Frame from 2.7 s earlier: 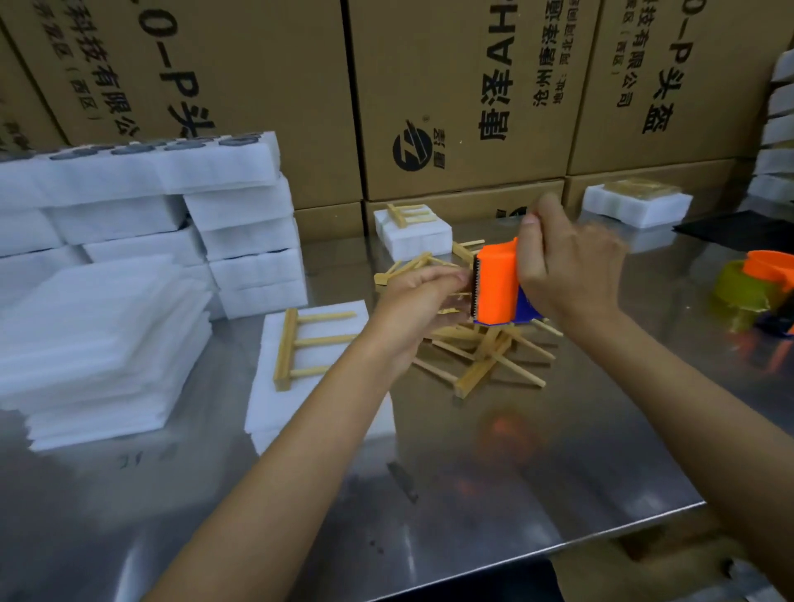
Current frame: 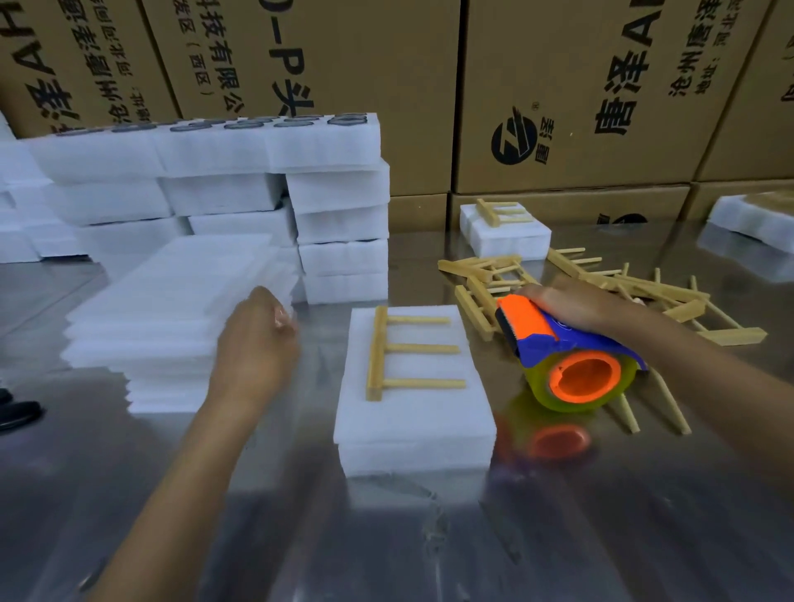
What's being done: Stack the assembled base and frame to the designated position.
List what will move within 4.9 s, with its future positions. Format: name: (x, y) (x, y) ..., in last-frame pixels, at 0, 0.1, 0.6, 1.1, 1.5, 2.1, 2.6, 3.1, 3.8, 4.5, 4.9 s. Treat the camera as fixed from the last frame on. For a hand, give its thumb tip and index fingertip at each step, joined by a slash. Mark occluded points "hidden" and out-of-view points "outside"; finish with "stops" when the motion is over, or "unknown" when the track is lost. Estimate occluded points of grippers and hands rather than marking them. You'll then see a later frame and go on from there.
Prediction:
orange and blue tape dispenser: (568, 354) (568, 352) (570, 352) (574, 352) (576, 353) (584, 355) (612, 360) (631, 363) (635, 365) (661, 364) (679, 378)
left hand: (282, 319)/(279, 321) (298, 348)/(292, 347) (337, 389)/(355, 368) (333, 392)/(328, 386) (315, 336)/(325, 303) (471, 319)/(468, 304) (470, 322)/(471, 307) (475, 324)/(473, 306) (535, 333)/(533, 344) (535, 330)/(527, 348) (554, 337)/(530, 350)
right hand: (517, 295)/(524, 308) (519, 294)/(524, 310) (517, 283)/(531, 318) (524, 278)/(533, 311) (525, 280)/(536, 312) (528, 289)/(543, 313) (555, 291)/(563, 309) (571, 294)/(577, 312) (574, 297)/(580, 319) (596, 303)/(596, 308) (613, 305)/(641, 336)

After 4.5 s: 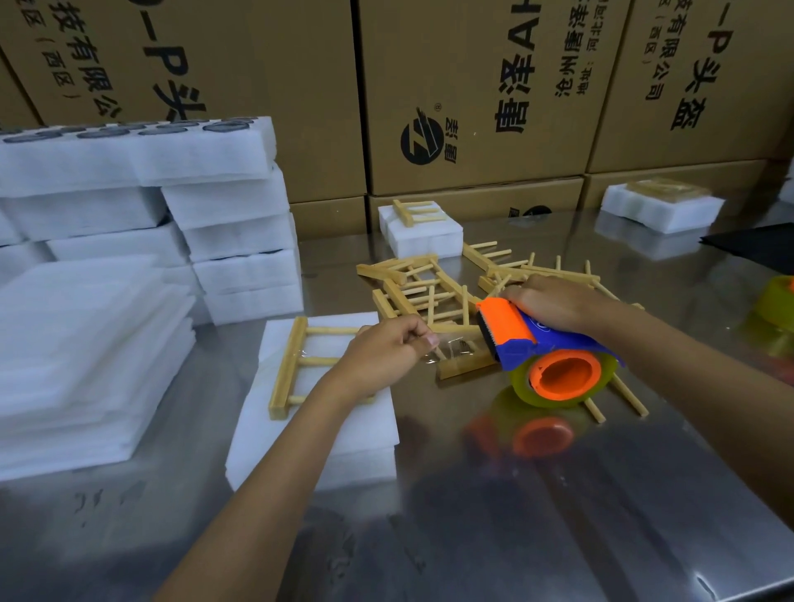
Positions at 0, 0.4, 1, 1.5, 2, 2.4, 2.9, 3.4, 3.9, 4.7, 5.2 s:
orange and blue tape dispenser: (548, 351) (565, 362) (540, 367) (532, 357) (555, 397) (564, 454) stops
left hand: (437, 331)/(430, 350) (453, 337)/(432, 351) (437, 360)/(432, 366) (439, 357)/(429, 361) (437, 324)/(432, 332) (428, 324)/(434, 334) (420, 321)/(427, 332) (418, 324)/(429, 340) (394, 320)/(421, 304) (397, 377)/(401, 374) (305, 329)/(320, 319)
right hand: (494, 297)/(498, 301) (509, 298)/(536, 324) (474, 322)/(499, 340) (463, 339)/(485, 345) (493, 373)/(509, 341) (536, 369)/(558, 380) (435, 335)/(405, 315) (451, 328)/(458, 337) (453, 341)/(460, 345) (432, 368)/(443, 370) (370, 371)/(374, 392)

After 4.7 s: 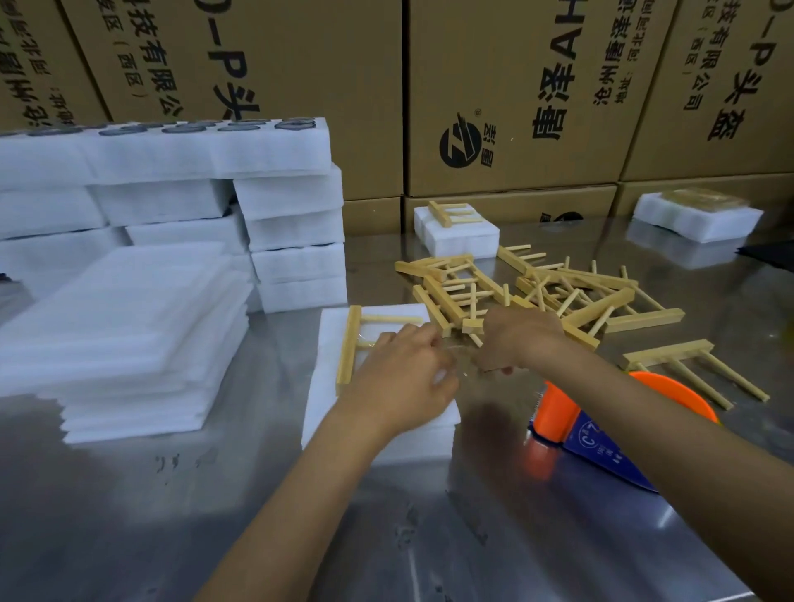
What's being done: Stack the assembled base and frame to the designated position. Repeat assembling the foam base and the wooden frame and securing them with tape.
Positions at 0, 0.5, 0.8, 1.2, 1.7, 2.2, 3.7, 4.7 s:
white foam block with wooden rack on top: (378, 382) (381, 385) (380, 385) (350, 331) (356, 339) (387, 314) (466, 199) (466, 199)
white foam tray holding six glass cups: (272, 148) (272, 148) (272, 148) (272, 148) (272, 148) (272, 148) (272, 148) (304, 116)
left hand: (455, 363)/(455, 361) (374, 312)/(385, 305) (336, 331)/(343, 344) (296, 336)/(315, 327) (301, 332)/(331, 325) (328, 304)/(354, 303) (382, 292)/(392, 298) (358, 326)/(370, 323)
right hand: (482, 359)/(494, 361) (425, 357)/(427, 378) (431, 352)/(427, 372) (418, 289)/(411, 300) (417, 320)/(407, 318) (431, 279)/(423, 293) (499, 182)/(511, 188) (338, 127)/(344, 146)

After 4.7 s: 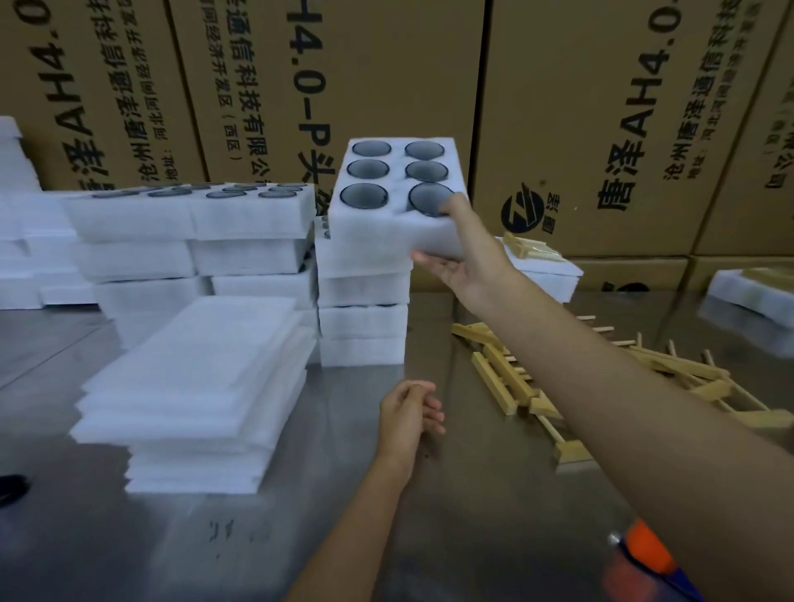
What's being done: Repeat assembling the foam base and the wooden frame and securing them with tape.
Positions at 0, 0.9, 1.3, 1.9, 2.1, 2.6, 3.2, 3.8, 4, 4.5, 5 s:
orange and blue tape dispenser: (658, 556) (658, 556) (658, 556) (658, 556) (658, 556) (658, 556) (658, 556) (658, 556) (658, 556) (658, 556) (708, 558)
white foam tray holding six glass cups: (397, 192) (458, 455) (450, 456) (450, 457) (451, 457) (487, 492) (466, 497) (469, 500) (472, 505) (476, 519) (488, 538)
thin white foam sheet: (196, 344) (196, 344) (196, 344) (191, 339) (206, 340) (412, 419) (441, 432) (458, 441) (464, 444) (470, 455) (483, 475)
wooden rack with three pegs: (564, 407) (564, 407) (564, 407) (564, 407) (564, 407) (564, 407) (584, 412) (486, 416) (462, 442) (483, 460) (483, 460)
left hand: (420, 394)/(433, 392) (428, 429)/(430, 398) (408, 429)/(414, 402) (245, 389)/(222, 364) (240, 394)/(245, 365) (512, 442)/(495, 421) (461, 437)/(419, 398) (415, 399)/(426, 414) (401, 390)/(421, 406) (407, 425)/(437, 437) (508, 421)/(530, 381)
right hand: (430, 205)/(430, 220) (507, 463)/(497, 428) (473, 459)/(452, 432) (469, 464)/(453, 432) (469, 463)/(453, 433) (517, 433)/(493, 413) (581, 417)/(572, 404) (442, 386)/(457, 401) (423, 393)/(437, 411) (494, 402)/(493, 423) (743, 485)/(771, 505)

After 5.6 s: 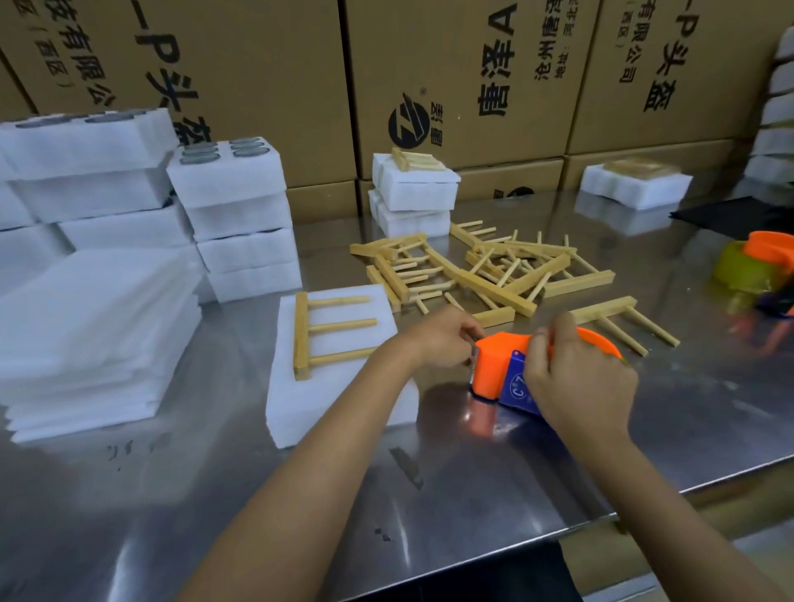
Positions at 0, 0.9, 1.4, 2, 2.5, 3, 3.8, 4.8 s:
orange and blue tape dispenser: (533, 372) (460, 341) (478, 330) (446, 338) (468, 318) (514, 322) (480, 307) (491, 302)
white foam tray holding six glass cups: (341, 391) (341, 391) (341, 391) (341, 391) (341, 391) (341, 391) (341, 391) (366, 391)
thin white foam sheet: (337, 350) (337, 350) (337, 350) (337, 350) (337, 350) (337, 350) (337, 350) (358, 347)
left hand: (466, 352)/(487, 345) (398, 306)/(406, 313) (270, 297)/(290, 296) (286, 250)/(280, 247) (282, 256)/(279, 258) (190, 319)/(197, 318) (267, 358)/(277, 357) (411, 294)/(411, 301)
right hand: (549, 333)/(557, 344) (462, 263)/(462, 299) (478, 253)/(477, 283) (450, 267)/(455, 303) (493, 250)/(493, 277) (495, 250)/(503, 281) (445, 256)/(462, 265) (455, 238)/(478, 272)

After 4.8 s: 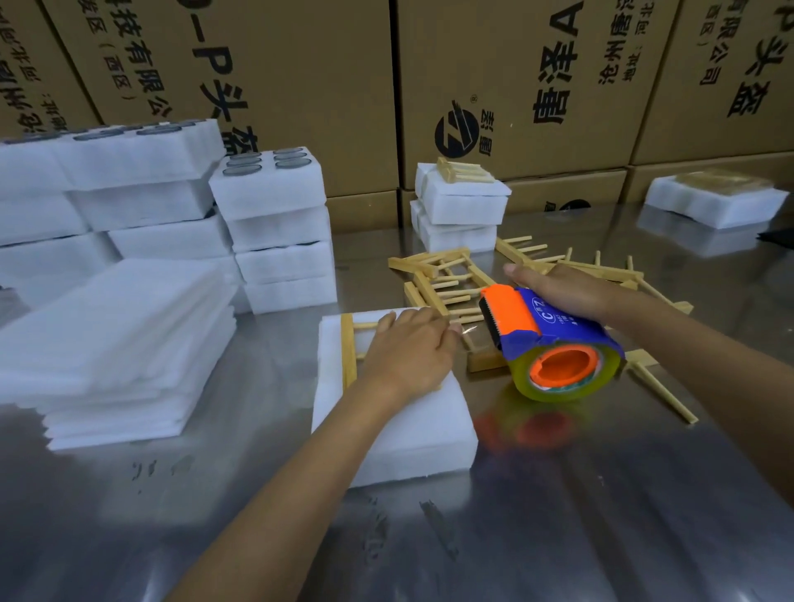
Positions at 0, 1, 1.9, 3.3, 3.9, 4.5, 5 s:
orange and blue tape dispenser: (548, 343) (608, 377) (630, 383) (632, 418) (683, 447) stops
white foam tray holding six glass cups: (397, 428) (367, 453) (356, 449) stops
thin white foam sheet: (391, 379) (359, 402) stops
wooden rack with three pegs: (366, 354) (343, 374) (351, 380) stops
left hand: (453, 322)/(451, 328) (441, 355)/(443, 340) (514, 351)/(517, 372) (509, 345)/(514, 360) (498, 342)/(512, 351) (490, 337)/(512, 345) (402, 281)/(409, 257)
right hand: (505, 262)/(530, 299) (542, 297)/(571, 327) (561, 307)/(597, 335) (625, 364)/(676, 418) (498, 366)/(508, 337) (500, 359)/(511, 328) (455, 385)/(483, 391)

